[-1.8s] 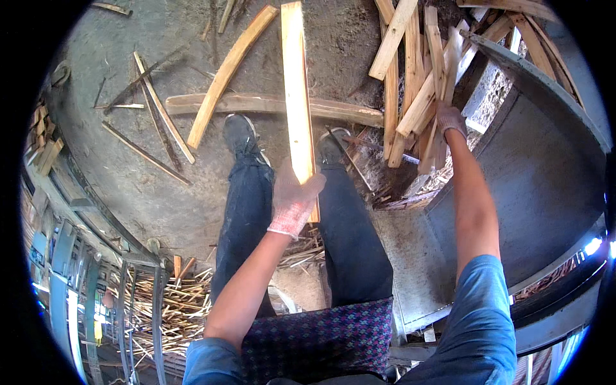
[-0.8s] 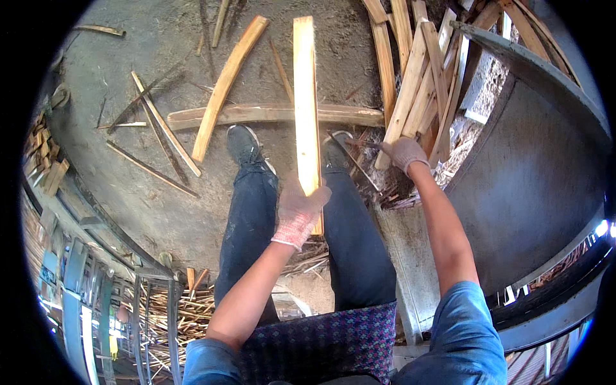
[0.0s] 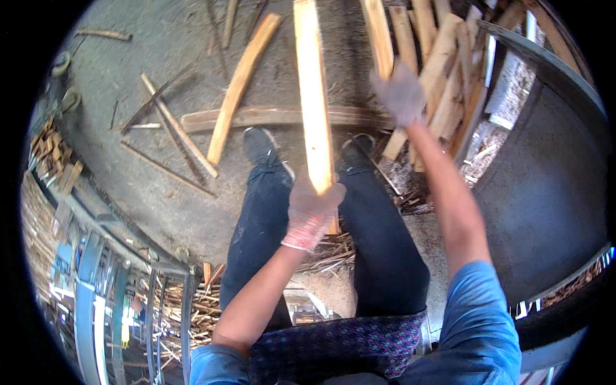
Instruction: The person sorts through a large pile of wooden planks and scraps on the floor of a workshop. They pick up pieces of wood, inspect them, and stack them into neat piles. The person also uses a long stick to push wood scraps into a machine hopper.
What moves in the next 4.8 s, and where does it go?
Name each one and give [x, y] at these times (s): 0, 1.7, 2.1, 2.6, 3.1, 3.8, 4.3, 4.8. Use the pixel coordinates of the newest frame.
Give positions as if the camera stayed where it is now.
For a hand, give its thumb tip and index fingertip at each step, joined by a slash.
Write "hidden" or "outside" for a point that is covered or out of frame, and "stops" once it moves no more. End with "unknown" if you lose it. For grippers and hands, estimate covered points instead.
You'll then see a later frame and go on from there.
bundle of wooden planks: hidden [426, 127] [397, 147] [365, 228] [338, 175] [309, 242] [205, 305] [127, 276]
left hand: [340, 186]/[331, 176] [418, 81]/[421, 90] [406, 101]/[396, 96] [353, 163]/[348, 161] [336, 118]/[333, 125] [319, 215]/[291, 165] [243, 298]/[216, 267] [148, 278]/[148, 261]
right hand: [373, 73]/[395, 72] [460, 101]/[455, 93] [442, 108]/[412, 95] [397, 171]/[357, 148] [362, 124]/[341, 123] [359, 200]/[336, 193] [240, 310]/[247, 269] [135, 282]/[149, 251]

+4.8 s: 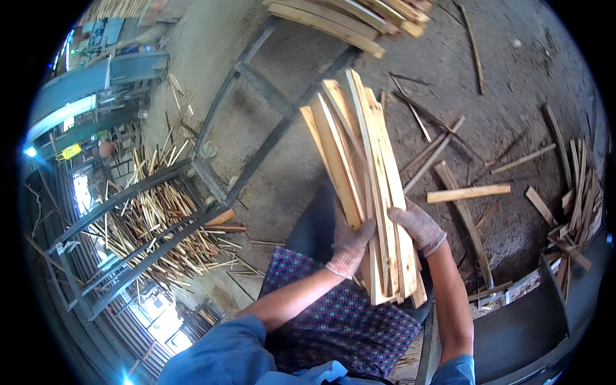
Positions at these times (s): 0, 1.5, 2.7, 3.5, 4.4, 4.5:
bundle of wooden planks: [369, 191] [360, 46] stops
curved orange-toned plank: [468, 193] [468, 193] [490, 322] hidden hidden hidden
left hand: [375, 217]/[348, 194] [353, 196]/[348, 177] [397, 187]/[399, 163] [434, 235]/[444, 205] [360, 167]/[351, 154] [361, 159]/[351, 146]
right hand: [391, 212]/[382, 197] [420, 223]/[424, 231] [447, 340]/[439, 327] outside [378, 326]/[378, 323] [374, 321]/[374, 318]

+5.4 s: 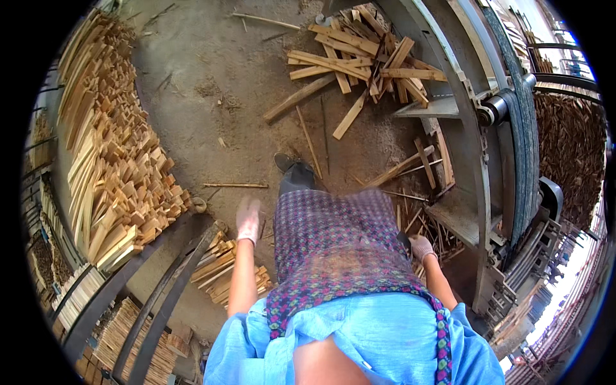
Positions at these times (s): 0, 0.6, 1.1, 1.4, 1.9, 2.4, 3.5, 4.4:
thin tan stick: [308, 141] [308, 141] [308, 141] [308, 141] [279, 123] [257, 94] stops
thin dark stick: [324, 133] [324, 133] [324, 133] [322, 118] hidden hidden hidden hidden
pair of light planks: [329, 64] [329, 64] [329, 64] [329, 64] [329, 64] [316, 68] [291, 92] [291, 92]
pale wooden plank: hidden hidden hidden hidden hidden hidden [340, 54] [298, 90]
thin wood strip: hidden hidden hidden hidden hidden hidden [311, 83] [276, 117]
left hand: [263, 200]/[254, 193] [252, 185]/[245, 186] [311, 147]/[296, 148] [318, 140]/[298, 136] [289, 138]/[284, 140] [296, 129]/[286, 131] [307, 140]/[301, 142] [289, 126]/[282, 131]
right hand: [410, 242]/[413, 241] [371, 129]/[375, 125] [340, 126]/[343, 128] [319, 123]/[326, 127] [321, 86]/[323, 68] [332, 79]/[337, 71] [342, 72]/[352, 60] [283, 121]/[290, 123]

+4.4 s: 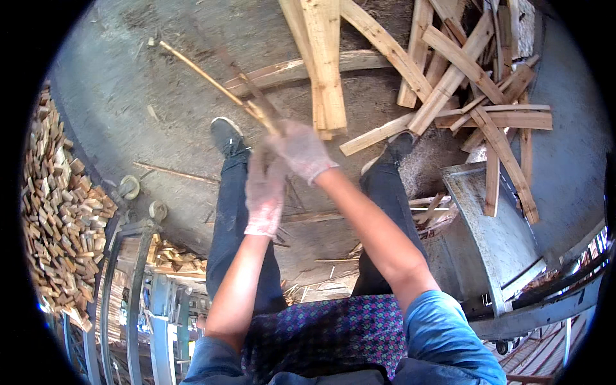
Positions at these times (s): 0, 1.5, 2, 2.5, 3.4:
thin wood strip: [258, 106] [270, 111] hidden hidden hidden
light brown plank: [416, 53] [416, 40] [376, 56] [352, 70] [352, 70]
left hand: [279, 160]/[262, 147] [289, 171]/[270, 154] [297, 177]/[282, 158] [299, 175]/[285, 159] [307, 176]/[294, 161]
right hand: [269, 135]/[284, 127] [383, 60]/[426, 61] [363, 103]/[396, 95] [352, 138]/[355, 141] [385, 104]/[380, 105]

